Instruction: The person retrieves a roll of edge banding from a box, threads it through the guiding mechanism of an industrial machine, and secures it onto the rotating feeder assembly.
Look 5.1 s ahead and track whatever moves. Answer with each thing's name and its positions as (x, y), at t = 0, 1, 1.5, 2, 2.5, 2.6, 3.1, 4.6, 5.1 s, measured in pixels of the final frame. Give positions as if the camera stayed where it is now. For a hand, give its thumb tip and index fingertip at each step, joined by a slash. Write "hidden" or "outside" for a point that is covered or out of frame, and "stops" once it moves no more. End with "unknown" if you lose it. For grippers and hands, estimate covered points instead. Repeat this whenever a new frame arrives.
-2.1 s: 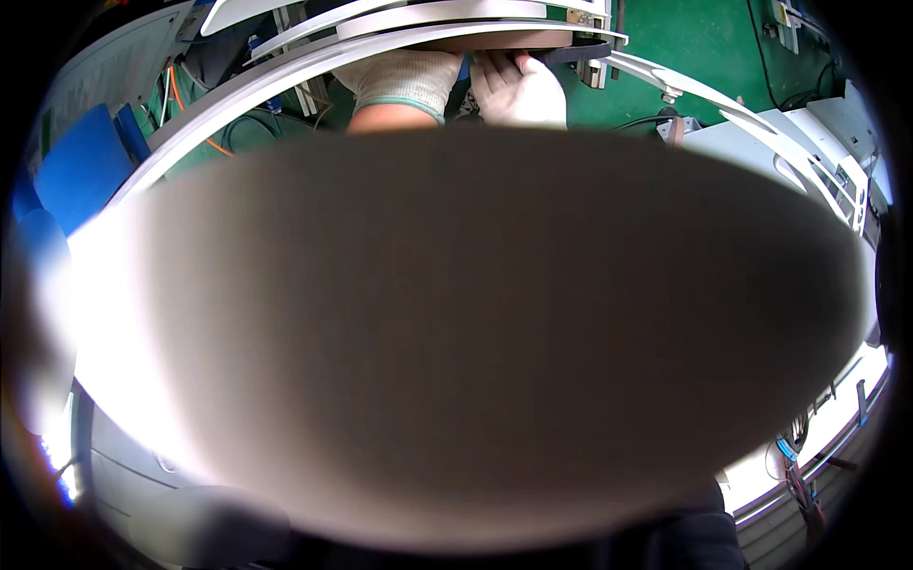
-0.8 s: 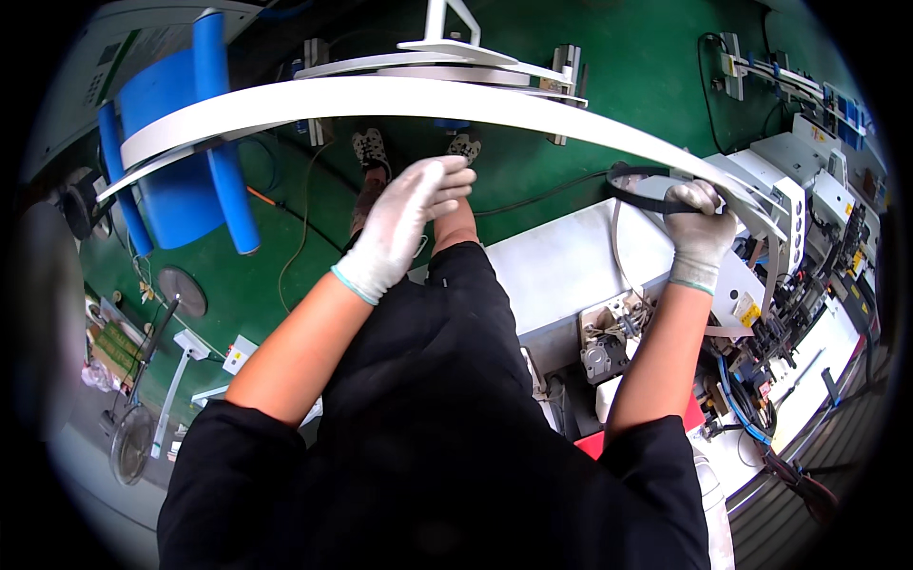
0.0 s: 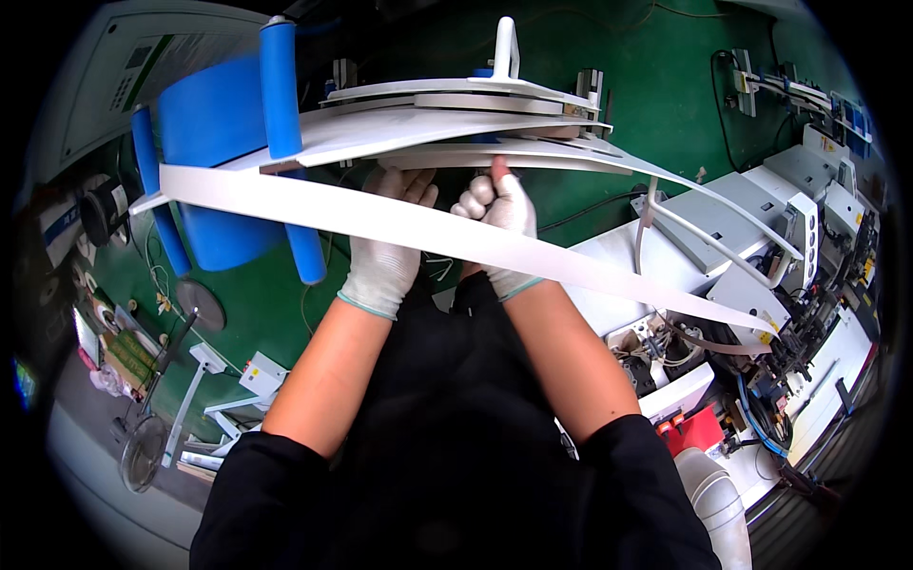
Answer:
pinkish-brown edge banding offcut: (649, 292) (649, 292) (649, 292) (649, 292) (649, 292) (649, 292) (649, 292) (649, 292) (697, 296)
black strap loop: hidden (466, 245) (459, 295) hidden hidden hidden hidden hidden hidden
left hand: (390, 175)/(403, 160) (339, 158)/(353, 152) (346, 162)/(358, 159) (345, 166)/(353, 163) (341, 171)/(348, 169) (341, 173)/(347, 171) (345, 175)/(348, 171) (517, 360)/(525, 325) (577, 302)/(583, 270)
right hand: (504, 157)/(495, 189) (447, 255)/(437, 268) (481, 255)/(471, 268) (473, 271)/(466, 276) (465, 277)/(460, 278) (470, 274)/(463, 275) (464, 272)/(461, 275) (495, 363)/(486, 353) (725, 318)/(718, 316)

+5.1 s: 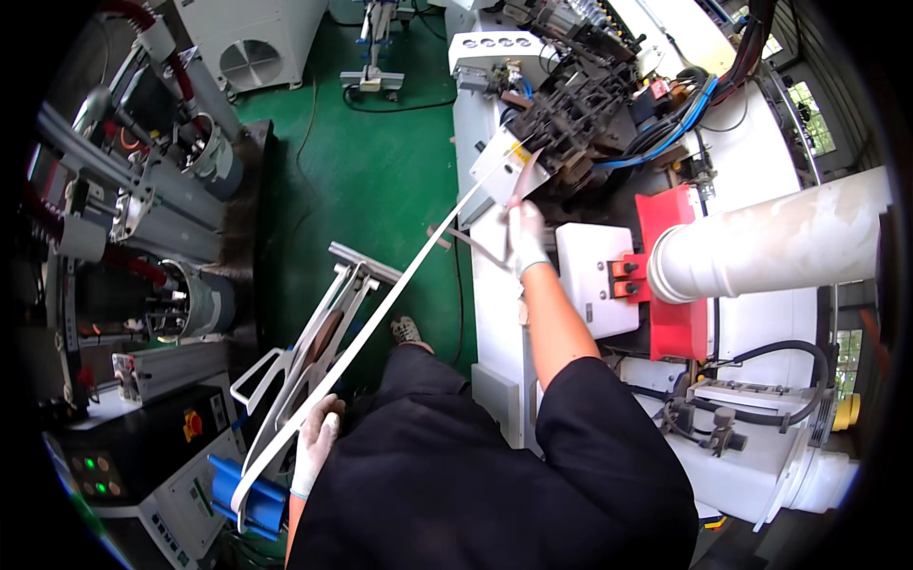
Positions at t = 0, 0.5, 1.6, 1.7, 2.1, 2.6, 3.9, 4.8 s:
pinkish-brown edge banding offcut: (511, 214) (444, 271) (440, 405) (442, 406) (440, 452) (463, 459) (369, 455) hidden
left hand: (332, 419)/(334, 400) (345, 397)/(345, 374) (354, 433)/(361, 400) (347, 432)/(356, 398) (357, 446)/(369, 425) (391, 468)/(399, 449) (312, 529)/(296, 496) unknown
right hand: (509, 203)/(511, 208) (407, 338)/(409, 339) (534, 444)/(534, 437) (567, 436)/(571, 429) (599, 462)/(597, 431) (514, 475)/(492, 432) (385, 484)/(373, 453) (290, 444)/(283, 424)

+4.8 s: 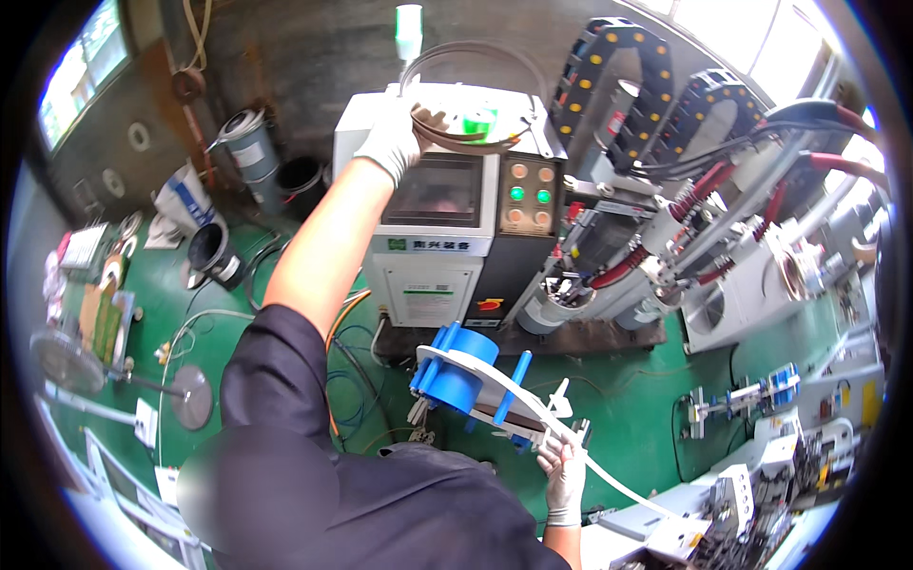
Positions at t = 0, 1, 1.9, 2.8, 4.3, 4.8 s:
white feeder stand with blue rollers: (506, 406) (506, 406) (500, 402) (500, 397) (562, 467) (563, 478)
left hand: (409, 96)/(426, 106) (443, 371)/(444, 340) (442, 365)/(435, 331) (437, 363)/(450, 340) (502, 453)/(534, 447) (548, 451)/(565, 457)
right hand: (572, 447)/(567, 434) (553, 476)/(546, 471) (525, 482)/(518, 480) (450, 450)/(447, 448) (501, 515)/(498, 510) (494, 528)/(492, 522)

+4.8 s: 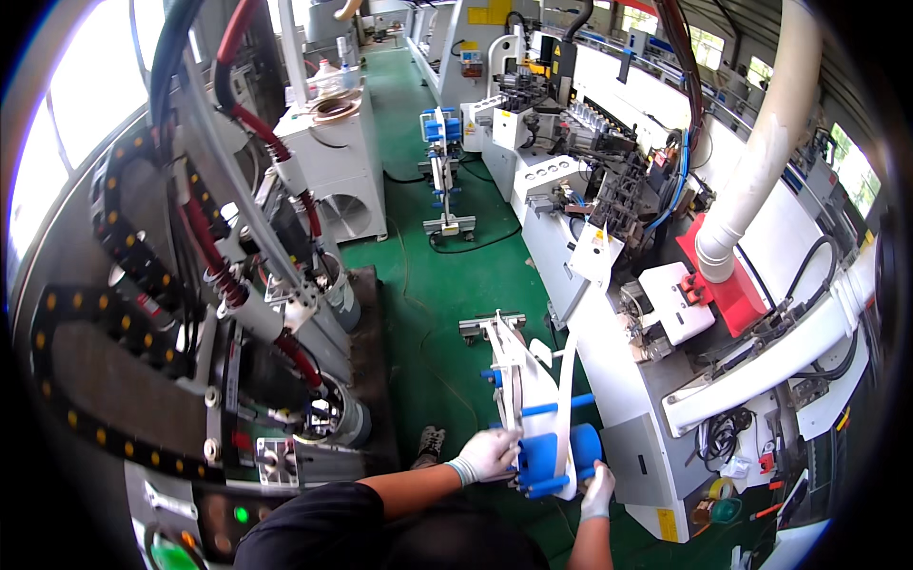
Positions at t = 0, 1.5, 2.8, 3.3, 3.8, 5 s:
white feeder stand with blue rollers: (531, 399) (501, 422) (512, 439) (519, 444) stops
left hand: (516, 451)/(518, 429) (468, 404)/(464, 407) (491, 418)/(483, 418) (502, 414)/(496, 411) (512, 381)/(510, 390) (589, 326)/(591, 336)
right hand: (598, 461)/(592, 464) (531, 539)/(523, 549) outside (493, 564)/(482, 569) (568, 521)/(582, 524) outside

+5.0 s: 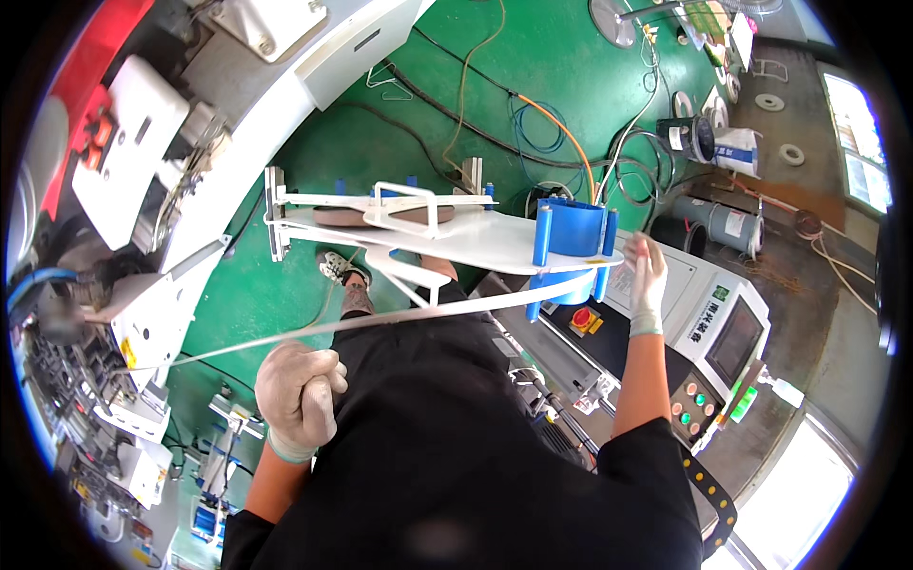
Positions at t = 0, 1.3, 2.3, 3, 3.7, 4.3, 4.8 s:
brown edge banding roll: (378, 217) (374, 259) (373, 241) (376, 265) (374, 264) (375, 284) (374, 280)
left hand: (308, 368)/(323, 356) (302, 231)/(300, 229) (303, 218)/(297, 222) (300, 228)/(301, 228) (330, 189)/(329, 189) (307, 218)/(305, 222) (315, 206)/(317, 209)
right hand: (641, 239)/(634, 231) (499, 148)/(495, 142) (434, 210)/(446, 219) (436, 193)/(442, 198) (436, 191)/(440, 196) (440, 186)/(443, 192) (443, 184)/(444, 189)

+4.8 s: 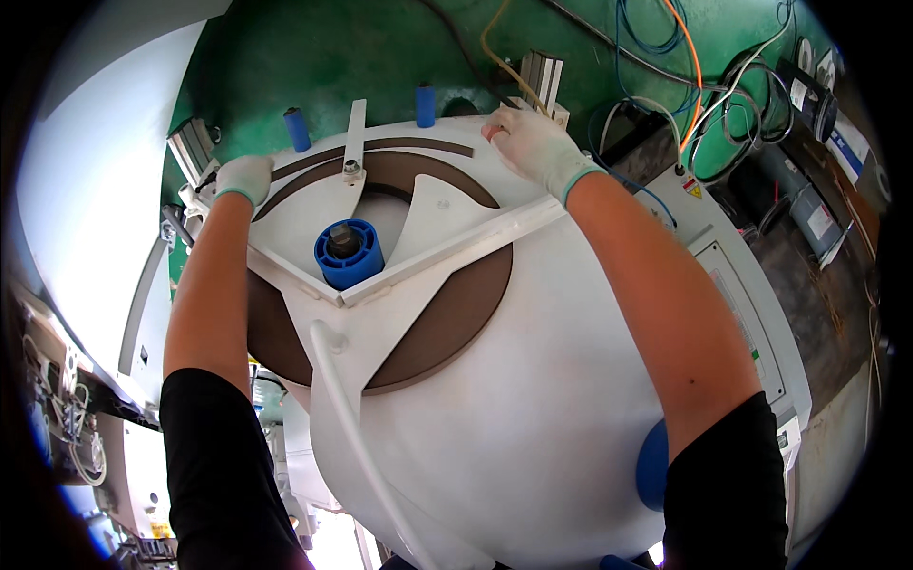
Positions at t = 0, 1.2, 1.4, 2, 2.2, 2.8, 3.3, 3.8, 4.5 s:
brown edge banding roll: (374, 268) (400, 259) (413, 280) (423, 266) (398, 248) (365, 210) (412, 240) (430, 252) (417, 274)
left hand: (260, 176)/(266, 173) (515, 107)/(505, 83) (549, 163)/(533, 128) (517, 173)/(513, 170) (482, 154)/(478, 155) (462, 168)/(453, 164) (546, 164)/(506, 185) (531, 176)/(498, 174) (517, 155)/(492, 142)
right hand: (493, 131)/(493, 132) (574, 125)/(571, 124) (574, 142)/(568, 143) (597, 172)/(589, 162) (639, 179)/(632, 176) (627, 194)/(618, 194) (610, 225)/(594, 215) (573, 235)/(562, 233) (622, 229)/(616, 231)

